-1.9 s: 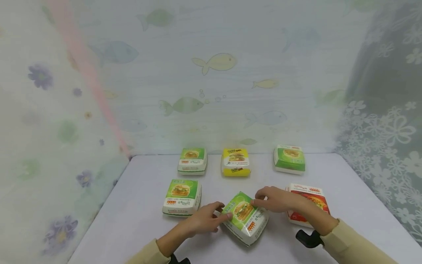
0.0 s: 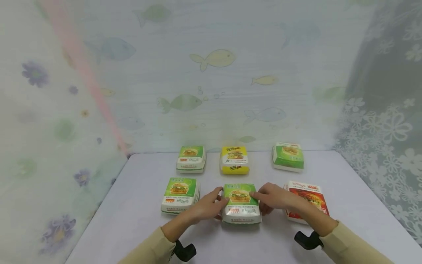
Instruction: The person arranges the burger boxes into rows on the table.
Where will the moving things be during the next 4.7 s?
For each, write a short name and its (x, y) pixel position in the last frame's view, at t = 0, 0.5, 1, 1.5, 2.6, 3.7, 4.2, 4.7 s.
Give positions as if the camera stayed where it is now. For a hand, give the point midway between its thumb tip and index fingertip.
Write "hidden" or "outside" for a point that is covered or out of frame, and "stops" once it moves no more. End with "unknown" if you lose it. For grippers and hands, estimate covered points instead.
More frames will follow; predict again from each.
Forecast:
green and white burger box: (241, 203) (237, 195) (236, 196) (236, 196) (238, 200) stops
left hand: (224, 193) (222, 184) (222, 187) (220, 185) (244, 168) (274, 161) (277, 164) (276, 165)
right hand: (250, 200) (247, 191) (246, 193) (248, 191) (278, 172) (303, 148) (300, 152) (297, 151)

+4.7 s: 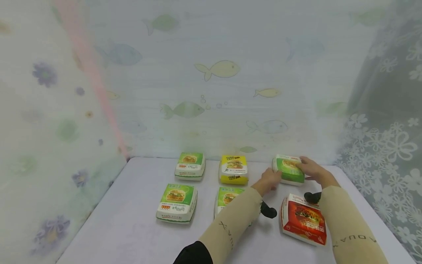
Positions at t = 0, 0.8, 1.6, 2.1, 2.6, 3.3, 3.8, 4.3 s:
green and white burger box: (289, 169) (286, 173) (284, 172) (284, 174) (283, 175) (281, 176) (283, 177) (281, 171)
left hand: (275, 173) (267, 169) (276, 177) (270, 173) (269, 174) (269, 179) (274, 181) (272, 173)
right hand: (297, 161) (298, 171) (294, 172) (295, 172) (292, 170) (289, 167) (292, 178) (289, 172)

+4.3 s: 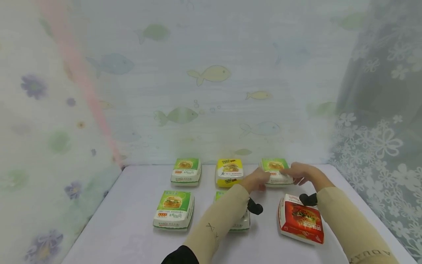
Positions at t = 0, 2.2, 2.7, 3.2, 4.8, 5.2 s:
left hand: (268, 175) (283, 214) (284, 216) (281, 211) (282, 215) (282, 216)

